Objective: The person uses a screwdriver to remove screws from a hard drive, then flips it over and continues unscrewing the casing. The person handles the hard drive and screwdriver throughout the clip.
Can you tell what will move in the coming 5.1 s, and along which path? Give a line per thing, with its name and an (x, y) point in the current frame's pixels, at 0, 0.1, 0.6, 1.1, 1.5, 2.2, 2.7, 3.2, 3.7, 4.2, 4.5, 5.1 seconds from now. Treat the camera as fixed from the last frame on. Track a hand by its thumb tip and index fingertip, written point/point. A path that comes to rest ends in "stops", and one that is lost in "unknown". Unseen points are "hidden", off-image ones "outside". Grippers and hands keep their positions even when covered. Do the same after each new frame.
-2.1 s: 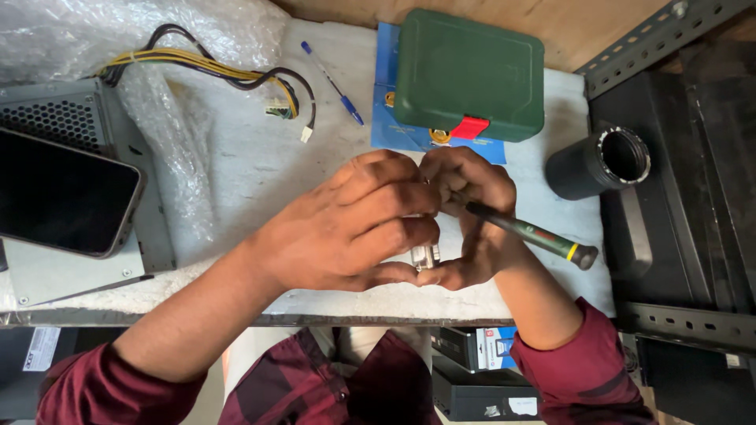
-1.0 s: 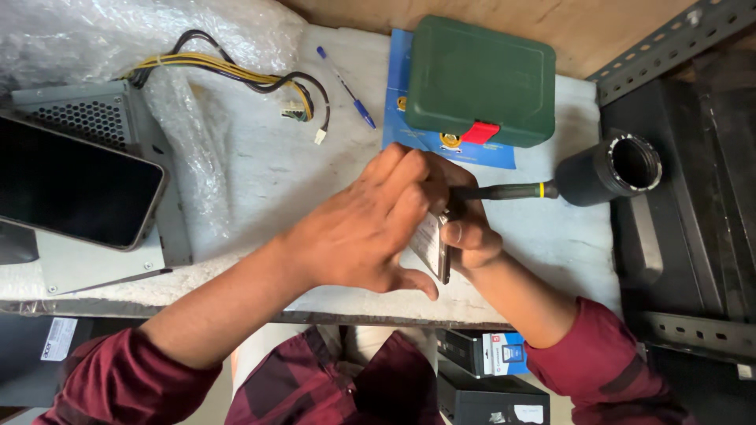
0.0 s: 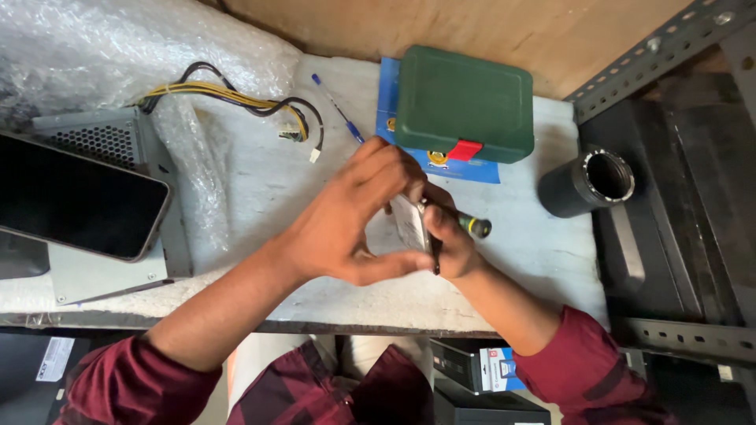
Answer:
silver hard drive: (415, 228) (415, 232) (409, 242) (407, 243) (409, 242) (433, 223) (428, 226) (382, 240) (376, 248) (396, 258) (398, 268) (409, 262)
black and green screwdriver with yellow ring: (451, 216) (453, 225) (440, 238) (437, 243) (435, 240) (462, 218) (448, 180) (427, 242) (411, 236) (447, 220) (461, 193) (515, 183)
left hand: (423, 263)/(414, 192) (411, 240)/(410, 204) (389, 237)/(396, 221) (407, 224)/(385, 229) (411, 215)/(391, 219) (423, 273)/(421, 205) (434, 253)/(435, 233) (406, 272)/(397, 214) (395, 267)/(389, 228) (416, 307)/(416, 222) (422, 236)/(416, 180) (407, 315)/(441, 239)
right hand: (435, 213)/(402, 200) (431, 223)/(399, 207) (417, 252)/(391, 211) (407, 257)/(388, 209) (400, 256)/(389, 219) (434, 225)/(417, 193) (421, 192)/(400, 189) (419, 273)/(376, 241) (389, 262)/(373, 243) (434, 207)/(375, 199) (467, 158)/(402, 179) (500, 139)/(484, 146)

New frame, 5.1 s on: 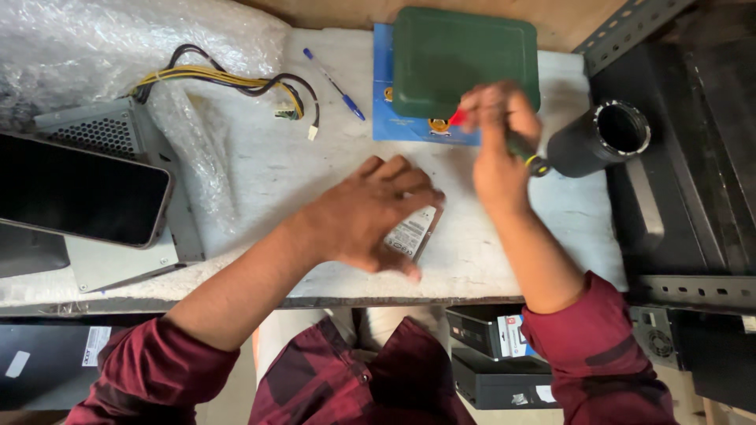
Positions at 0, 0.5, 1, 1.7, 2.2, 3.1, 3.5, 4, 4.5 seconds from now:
silver hard drive: (409, 231) (399, 188) (384, 187) (380, 196) (379, 206) (374, 216) (405, 170) (407, 178) (399, 183)
black and green screwdriver with yellow ring: (510, 141) (513, 123) (427, 219) (432, 223) (418, 232) (408, 239) (443, 196) (454, 179) (533, 149)
left hand: (410, 283)/(439, 206) (422, 216)/(415, 146) (374, 215)/(371, 124) (364, 199)/(368, 177) (387, 202)/(373, 186) (379, 193)/(357, 188) (384, 163)/(373, 120) (419, 223)/(410, 129) (397, 236)/(417, 125)
right hand: (491, 96)/(476, 105) (455, 143)/(468, 98) (377, 200)/(396, 140) (375, 221)/(396, 150) (368, 235)/(382, 154) (361, 252)/(363, 172) (408, 232)/(397, 132) (422, 198)/(401, 154) (603, 145)/(486, 151)

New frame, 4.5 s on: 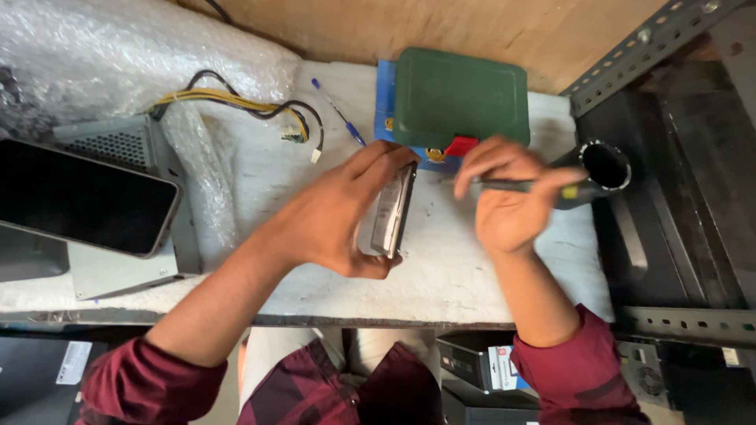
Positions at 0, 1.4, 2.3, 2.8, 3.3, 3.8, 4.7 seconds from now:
silver hard drive: (393, 210) (353, 178) (367, 184) (372, 184) (373, 187) (386, 189) (389, 185)
black and green screwdriver with yellow ring: (520, 185) (447, 189) (450, 180) (453, 178) (455, 181) (453, 187) (450, 194)
left hand: (389, 261)/(413, 157) (363, 229)/(378, 118) (375, 236)/(386, 123) (383, 225)/(385, 125) (384, 226)/(385, 130) (383, 225)/(401, 139) (386, 224)/(398, 135)
right hand: (583, 186)/(476, 185) (419, 188)/(413, 180) (400, 189)/(421, 181) (396, 188)/(417, 185) (397, 185)/(418, 183) (407, 186)/(433, 197) (404, 183)/(419, 197)

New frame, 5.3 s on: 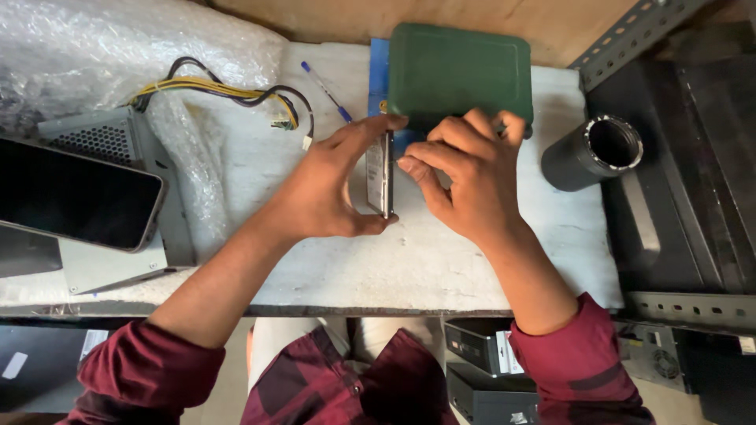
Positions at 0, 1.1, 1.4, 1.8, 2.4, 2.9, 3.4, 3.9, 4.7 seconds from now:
silver hard drive: (380, 174) (381, 178) (387, 177) (385, 176) (377, 176) (369, 168) (366, 167) (367, 173) (361, 171)
black and green screwdriver with yellow ring: (461, 146) (470, 167) (470, 175) (480, 155) (467, 127) (452, 124) (458, 121) (459, 127) (435, 137)
left hand: (383, 222)/(395, 123) (387, 217)/(397, 127) (385, 220)/(400, 125) (385, 220)/(396, 124) (385, 227)/(395, 123) (380, 219)/(383, 108) (380, 213)/(376, 111) (373, 216)/(384, 120) (364, 213)/(369, 120)
right hand: (402, 161)/(412, 157) (410, 166)/(422, 173) (413, 165)/(425, 173) (420, 166)/(419, 169) (431, 113)/(427, 118) (411, 131)/(397, 125) (403, 131)/(404, 128) (404, 129)/(406, 132) (388, 138)/(393, 141)

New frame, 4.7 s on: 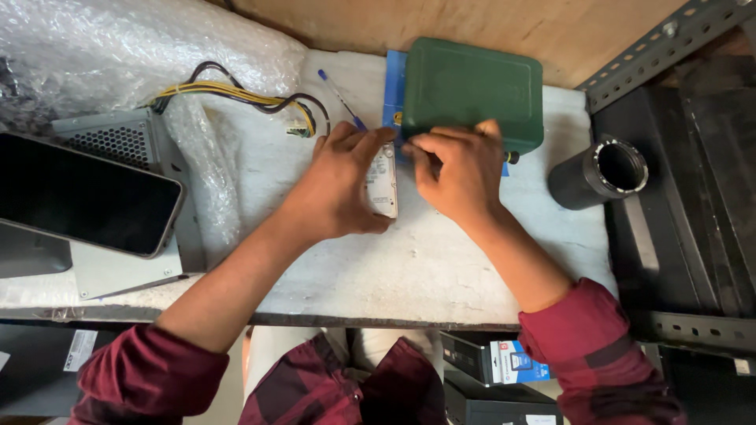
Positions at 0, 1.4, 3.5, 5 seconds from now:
silver hard drive: (382, 179) (382, 183) (394, 201) (386, 188)
black and green screwdriver with yellow ring: (457, 150) (484, 145) hidden (477, 131)
left hand: (382, 222)/(393, 129) (377, 222)/(388, 142) (382, 232)/(401, 156) (370, 222)/(394, 145)

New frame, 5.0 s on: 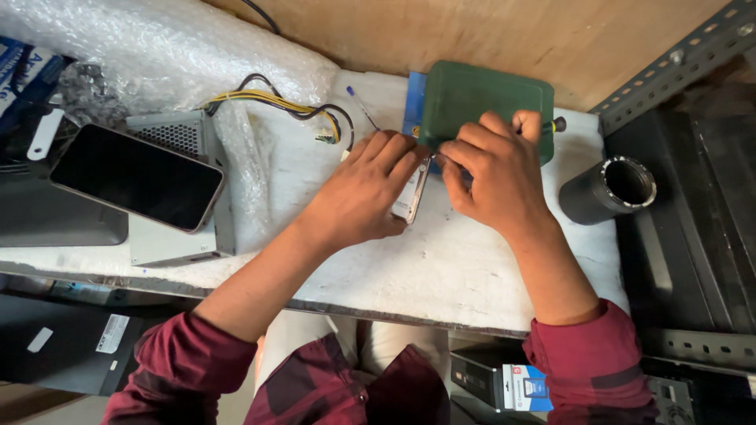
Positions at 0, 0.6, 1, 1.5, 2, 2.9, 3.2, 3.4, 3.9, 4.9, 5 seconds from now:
silver hard drive: (413, 189) (410, 192) (397, 176) (395, 170) (395, 173) (401, 182) (406, 181) (406, 182) (407, 184) stops
black and green screwdriver with yellow ring: (499, 139) (493, 144) (484, 161) (480, 169) (473, 179) (467, 197) (469, 209) (475, 195) (481, 196) (475, 214) (483, 204)
left hand: (397, 220)/(423, 150) (395, 216)/(418, 153) (401, 212)/(395, 131) (402, 210)/(388, 129) (394, 207)/(389, 136) (397, 201)/(397, 131) (407, 196)/(403, 135) (401, 208)/(401, 138) (402, 215)/(405, 143) (413, 203)/(410, 140) (409, 209)/(410, 141)
right hand: (446, 162)/(444, 154) (443, 168)/(441, 168) (431, 165)/(434, 169) (429, 177)/(437, 179) (420, 188)/(432, 199) (422, 188)/(429, 189) (423, 194)/(430, 198) (425, 195)/(435, 196) (427, 200)/(437, 201) (431, 213)/(433, 205) (432, 202)/(436, 199)

